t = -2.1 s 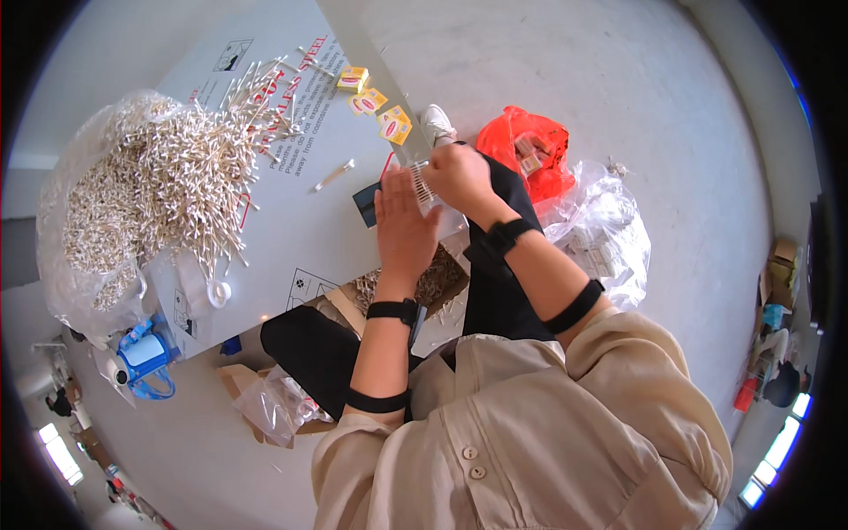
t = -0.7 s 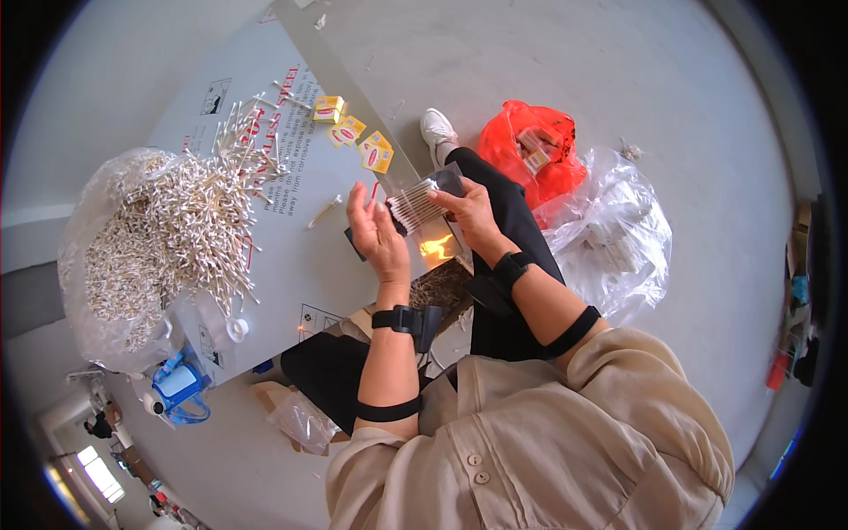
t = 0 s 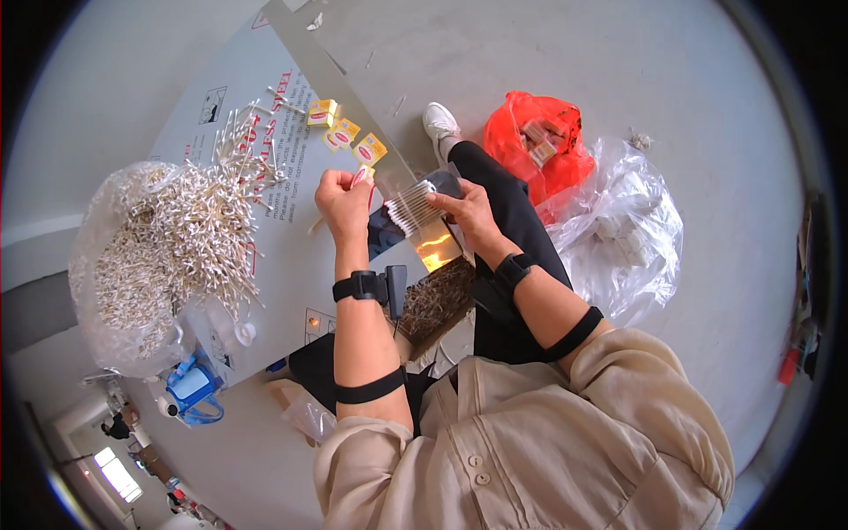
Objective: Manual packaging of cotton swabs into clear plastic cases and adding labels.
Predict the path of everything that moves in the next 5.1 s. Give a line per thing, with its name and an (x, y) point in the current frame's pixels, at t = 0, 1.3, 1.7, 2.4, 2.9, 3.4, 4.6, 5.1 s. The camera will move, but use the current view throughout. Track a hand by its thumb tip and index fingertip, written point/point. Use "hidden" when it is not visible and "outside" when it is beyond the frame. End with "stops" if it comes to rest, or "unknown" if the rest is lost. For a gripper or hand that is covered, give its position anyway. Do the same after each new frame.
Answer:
yellow paper label: (364, 174) (398, 218) (402, 216) (395, 217) (394, 217) (388, 217) (401, 213) (403, 213)
left hand: (370, 178)/(356, 179) (393, 217)/(390, 218) (389, 211)/(388, 208) (386, 211)/(381, 203) (381, 207)/(375, 215) (375, 211)/(375, 217) (391, 219)/(394, 228) (389, 222)/(389, 229)

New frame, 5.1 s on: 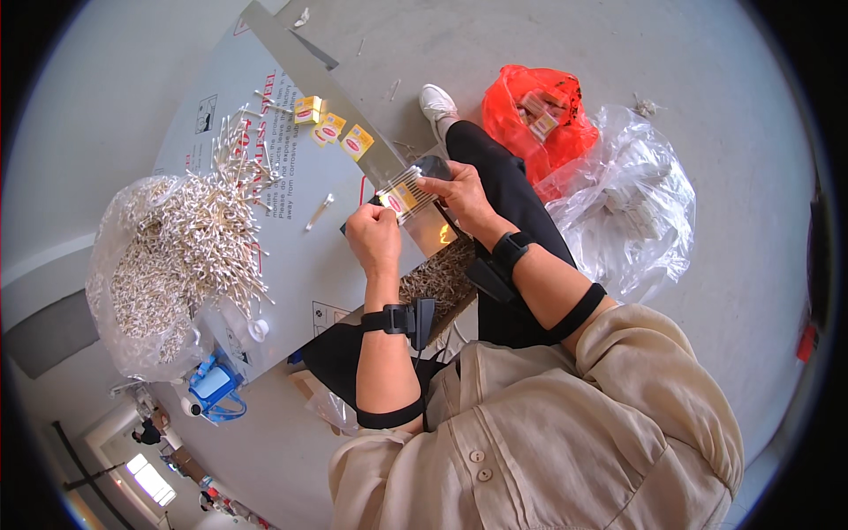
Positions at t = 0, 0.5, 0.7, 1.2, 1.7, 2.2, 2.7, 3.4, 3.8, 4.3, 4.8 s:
left hand: (385, 210)/(386, 217) (393, 204)/(394, 211) (394, 205)/(392, 211) (324, 227)/(315, 220) (353, 252)/(352, 246) (324, 221)/(316, 215) (308, 197)/(295, 183) (312, 215)/(303, 221) (317, 233)/(314, 234) (342, 234)/(335, 231) (337, 195)/(335, 193)
right hand: (415, 184)/(415, 177) (417, 183)/(417, 176) (416, 184)/(416, 177) (439, 164)/(447, 151) (370, 256)/(352, 238) (381, 260)/(358, 237) (381, 260)/(357, 239) (376, 262)/(361, 249) stops

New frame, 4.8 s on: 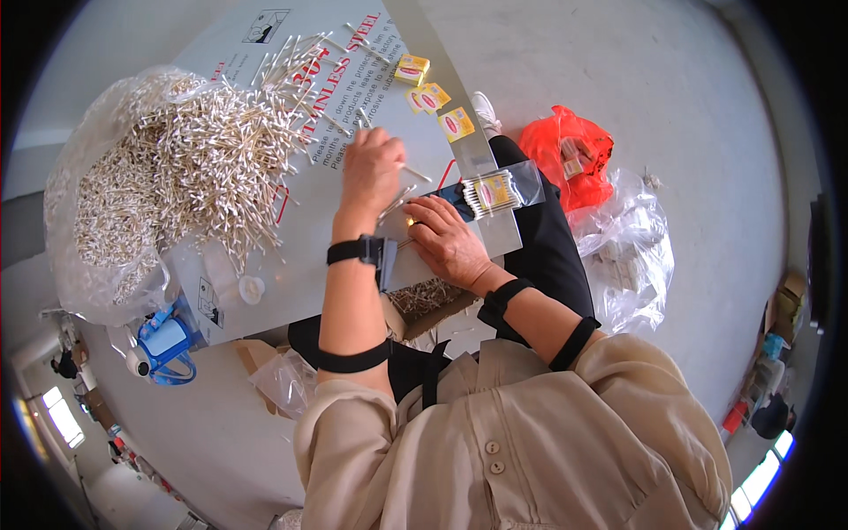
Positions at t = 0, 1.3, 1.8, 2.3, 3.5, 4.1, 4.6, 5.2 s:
small bunch of cotton swabs: (395, 248) (395, 248) (401, 241) (401, 230) (406, 226) (409, 226) (403, 225) (403, 229)
left hand: (398, 165)/(399, 162) (343, 219)/(341, 216) (338, 216)/(332, 201) (368, 211)/(368, 189) (390, 237)/(387, 233) (389, 234)/(387, 229) (388, 233)/(388, 228) (372, 235)/(371, 233)
right hand: (419, 245)/(418, 233) (418, 194)/(419, 188) (421, 212)/(416, 201) (421, 204)/(410, 183) (429, 199)/(417, 186) (439, 191)/(423, 179) (448, 227)/(442, 231) (427, 255)/(432, 252)

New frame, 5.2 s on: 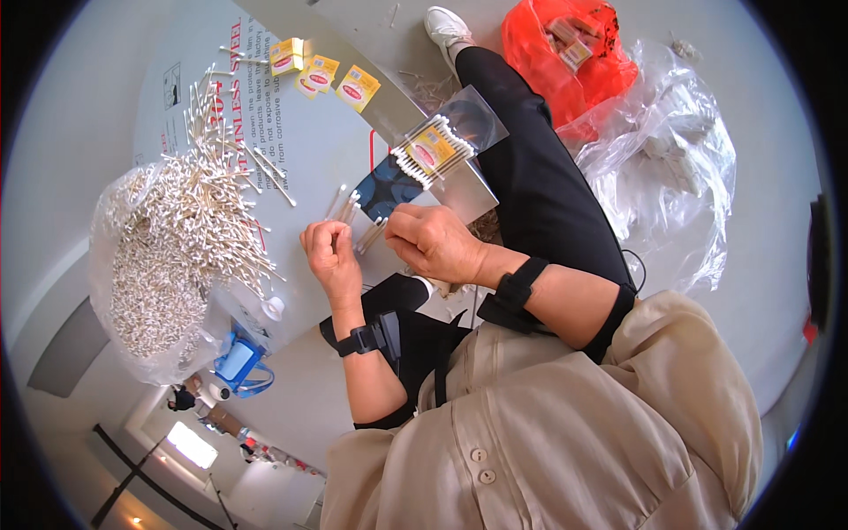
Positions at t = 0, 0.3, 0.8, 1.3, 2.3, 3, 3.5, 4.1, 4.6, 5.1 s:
single cotton swab: (269, 164) (269, 164) (269, 164) (269, 164) (269, 164) (263, 157) (320, 177) (328, 215) stops
single cotton swab: (282, 191) (282, 191) (282, 191) (282, 191) (282, 191) (282, 191) (282, 191) (312, 180) (339, 226) hidden
left hand: (348, 228)/(344, 229) (346, 233)/(340, 236) (340, 221)/(330, 213) (321, 247)/(307, 224) (397, 236)/(342, 208) (287, 160)/(278, 172) (318, 178)/(310, 182) (321, 197)/(315, 201) (296, 184)/(291, 190) (305, 225)/(290, 207)
right hand: (393, 242)/(398, 237) (394, 242)/(398, 238) (395, 215)/(397, 220) (376, 194)/(358, 171) (374, 184)/(355, 168) (373, 190)/(361, 179) (376, 193)/(360, 182) (374, 191)/(359, 179) (378, 191)/(362, 177) (360, 182)/(345, 160)

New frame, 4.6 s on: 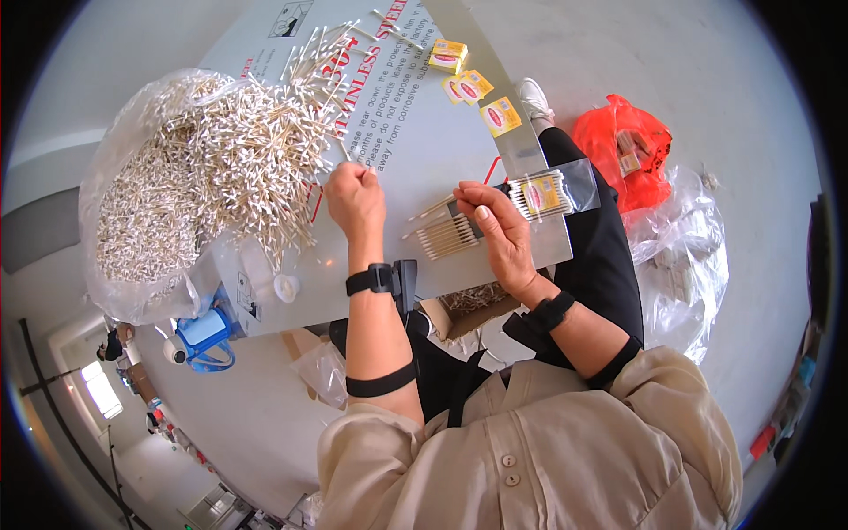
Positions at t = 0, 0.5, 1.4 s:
left hand: (372, 173)/(364, 177) (388, 212)/(373, 189) (407, 206)/(406, 178)
right hand: (479, 209)/(462, 191) (469, 194)/(459, 170) (476, 187)/(464, 164)

